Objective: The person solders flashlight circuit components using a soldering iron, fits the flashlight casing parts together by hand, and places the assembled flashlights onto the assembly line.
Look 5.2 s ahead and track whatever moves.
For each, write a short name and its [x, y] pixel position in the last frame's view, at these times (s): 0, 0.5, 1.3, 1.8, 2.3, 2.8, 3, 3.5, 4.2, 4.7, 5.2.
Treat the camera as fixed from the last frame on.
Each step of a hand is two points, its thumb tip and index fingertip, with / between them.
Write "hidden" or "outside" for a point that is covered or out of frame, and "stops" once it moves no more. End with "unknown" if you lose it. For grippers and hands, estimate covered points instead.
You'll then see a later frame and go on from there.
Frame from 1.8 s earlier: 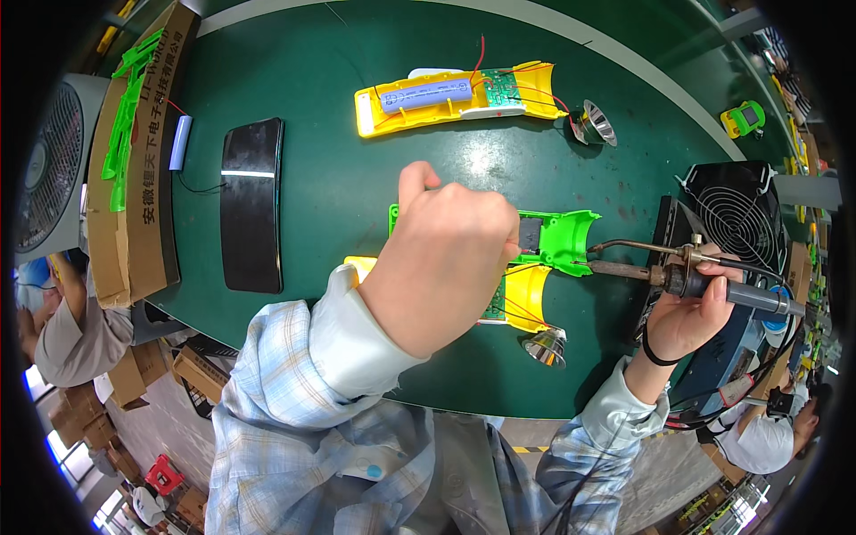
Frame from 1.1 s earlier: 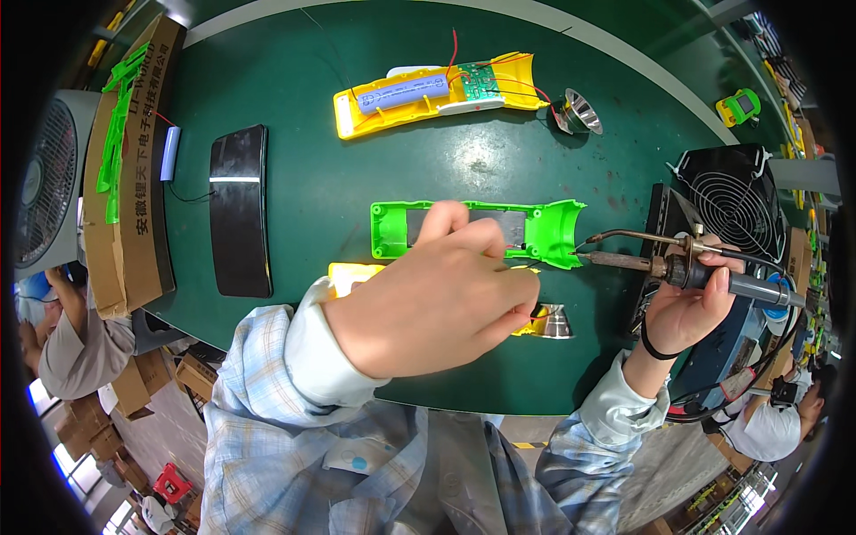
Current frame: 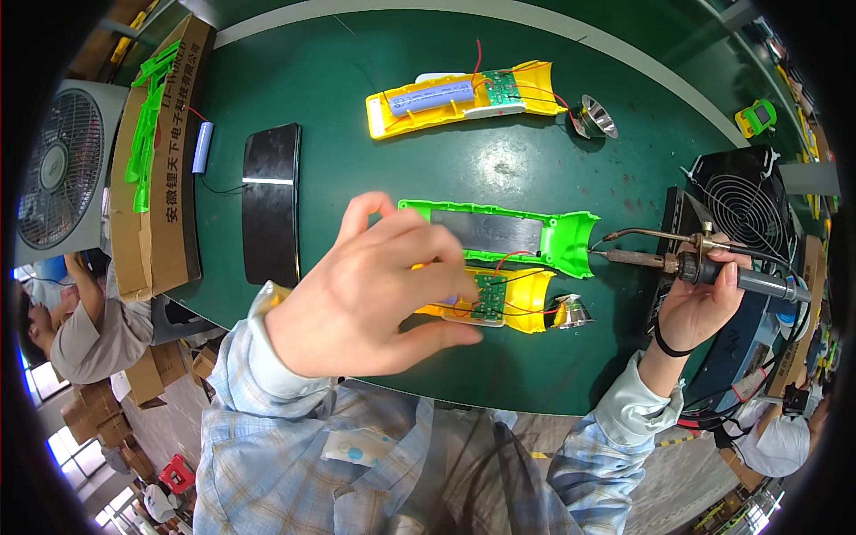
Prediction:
soldering iron with solder feed tube: [695, 267] [694, 266] [673, 225] [600, 160] [592, 153] [547, 183] [524, 184] [479, 201] [472, 204] [457, 208] [458, 209]
left hand: [449, 327]/[456, 305] [511, 306]/[518, 301] [423, 268]/[423, 252] [368, 255]/[373, 240] [391, 261]/[384, 249] [351, 251]/[352, 241] [342, 245]/[345, 234] [346, 248]/[347, 244] stops
right hand: [730, 269]/[718, 253] [730, 264]/[715, 247] [716, 218]/[693, 206] [658, 138]/[628, 130] [645, 128]/[616, 125] [595, 156]/[568, 155] [576, 160]/[555, 158] [512, 183]/[516, 180] [499, 190]/[505, 186] [479, 197]/[492, 187] [477, 202]/[491, 188]

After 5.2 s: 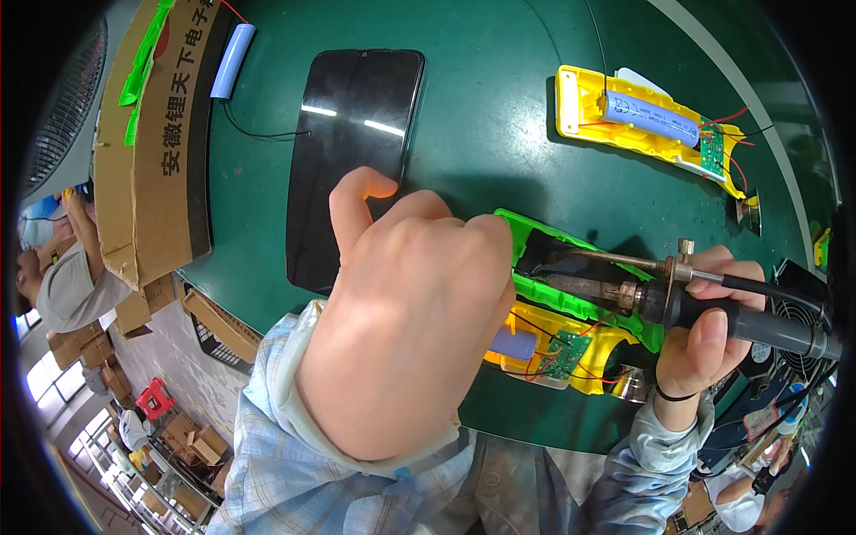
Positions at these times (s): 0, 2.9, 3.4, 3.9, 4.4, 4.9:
soldering iron with solder feed tube: [662, 302] [669, 304] [677, 303] [665, 300] [669, 304] [701, 309]
left hand: [475, 276]/[471, 273] [478, 262]/[473, 264] [483, 266]/[474, 265] [484, 259]/[473, 262] [479, 257]/[474, 258] [486, 253]/[472, 256]
right hand: [708, 331]/[697, 291] [718, 330]/[703, 287] [729, 331]/[705, 288] [714, 327]/[699, 290] [722, 329]/[704, 289] [748, 340]/[730, 301]

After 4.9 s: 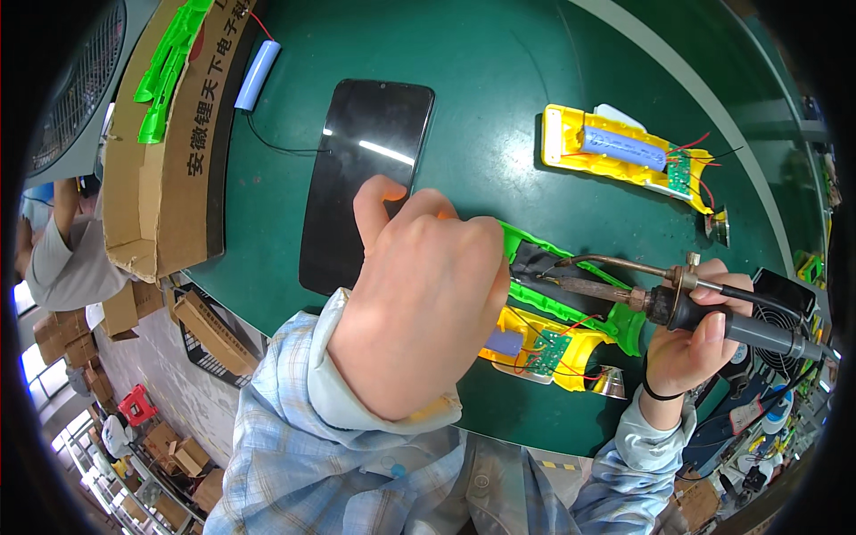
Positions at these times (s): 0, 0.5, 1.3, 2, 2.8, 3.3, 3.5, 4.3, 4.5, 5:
soldering iron with solder feed tube: [669, 306] [743, 338] [734, 296] [723, 301] [735, 312] [753, 340] [750, 345] [731, 352] [731, 383] [734, 381]
green flashlight casing half: [564, 284] [604, 296] [549, 362] hidden [760, 88] [760, 88] [760, 88] [760, 88] [760, 88] hidden
yellow flashlight half with battery, circuit and reflector: [527, 346] [527, 346] [565, 331] hidden [728, 55] [728, 55] [728, 55] [728, 55] [728, 55] hidden
yellow flashlight half with battery, circuit and reflector: [634, 154] [634, 154] [634, 154] [634, 154] [634, 154] [638, 253] [628, 307] [619, 334] [624, 340] [624, 340]
left hand: [485, 263]/[473, 265] [578, 273]/[605, 244] [511, 374]/[558, 343] unknown
right hand: [711, 327]/[695, 299] [750, 330]/[748, 321] [745, 295]/[737, 284] [726, 290]/[718, 279] [751, 313]/[742, 302] [767, 346]/[761, 330] [764, 350]/[760, 334] [756, 367]/[742, 342] [757, 400]/[741, 376] [761, 404]/[753, 377]

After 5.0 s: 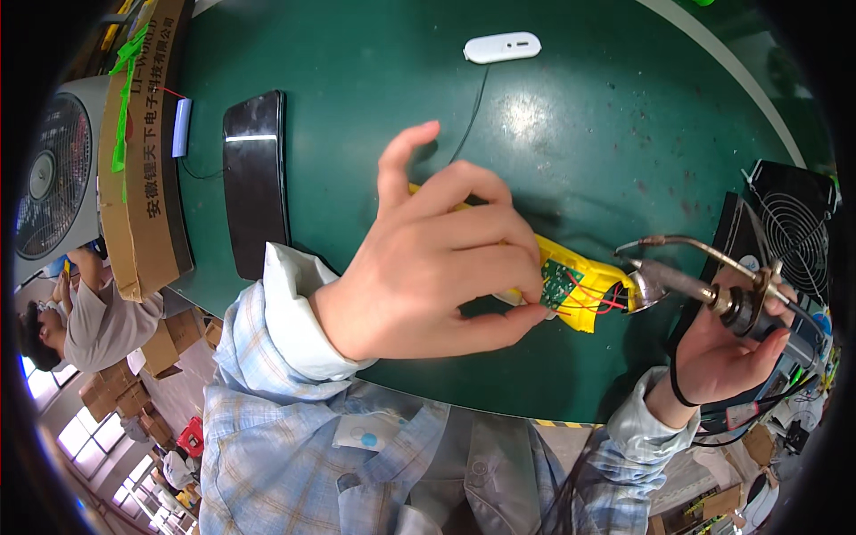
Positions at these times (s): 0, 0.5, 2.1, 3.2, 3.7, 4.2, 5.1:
soldering iron with solder feed tube: [742, 313] [730, 326] [701, 334] [694, 324] [696, 327] [694, 326] [707, 327]
left hand: [513, 301]/[515, 299] [506, 287]/[507, 288] [501, 275]/[508, 279] [502, 280]/[510, 281] unknown
right hand: [786, 344]/[769, 304] [764, 361]/[762, 331] [735, 379]/[734, 345] [730, 349]/[725, 320] [735, 350]/[732, 328] [728, 355]/[723, 325] [744, 350]/[736, 329]

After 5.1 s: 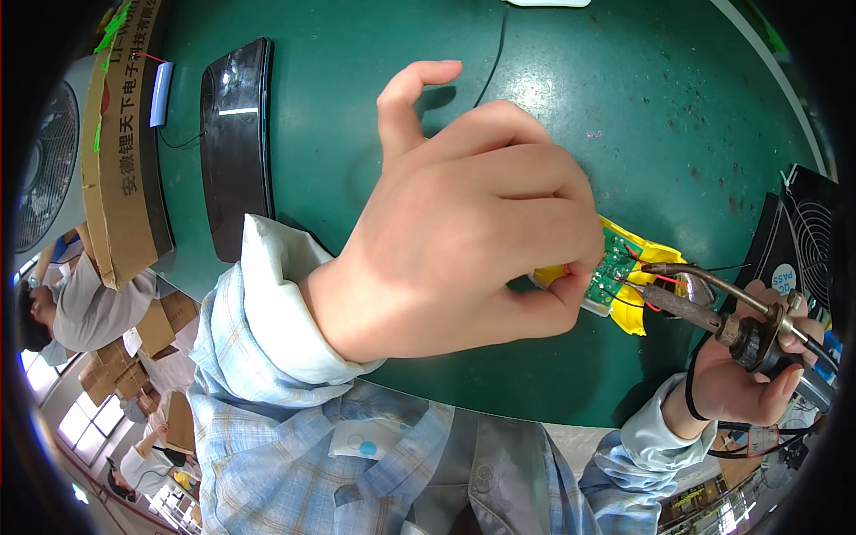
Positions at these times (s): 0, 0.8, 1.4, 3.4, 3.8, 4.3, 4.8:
soldering iron with solder feed tube: [753, 344] [760, 335] [760, 340] [735, 351] [733, 362] [733, 382] [730, 367]
left hand: [542, 266]/[557, 273] [506, 86]/[504, 30] [530, 305]/[566, 291] [515, 288]/[547, 290] [518, 290]/[551, 291] [512, 286]/[543, 289] unknown
right hand: [789, 376]/[779, 348] [800, 366]/[787, 332] [799, 376]/[788, 338] [775, 386]/[763, 345] [766, 421]/[761, 361] [746, 453]/[762, 385] [757, 434]/[765, 371]

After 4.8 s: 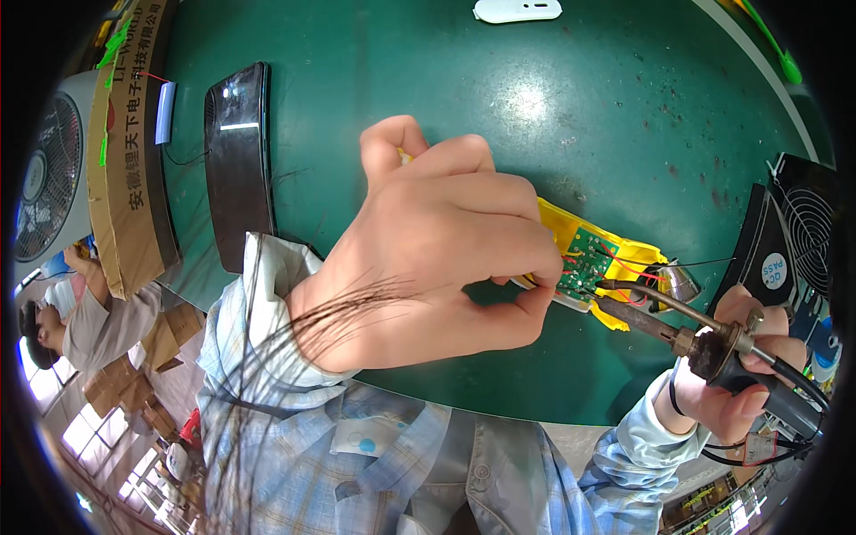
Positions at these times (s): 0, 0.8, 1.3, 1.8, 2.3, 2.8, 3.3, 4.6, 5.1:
soldering iron with solder feed tube: [714, 357] [716, 360] [723, 363] [763, 335] [773, 264] [771, 256] [775, 272] [778, 291] [775, 297]
yellow flashlight half with battery, circuit and reflector: [566, 253] [566, 253] [566, 253] [554, 267] [523, 276] stops
green flashlight casing half: hidden hidden hidden hidden hidden [116, 146] [190, 161] [538, 79] [548, 91]
right hand: [746, 423]/[754, 359] [738, 422]/[746, 370] [749, 434]/[757, 367] [783, 347]/[767, 317] [792, 269]/[776, 246] [783, 247]/[772, 241] [787, 265]/[775, 258] [809, 295]/[790, 273] [801, 300]/[786, 276]

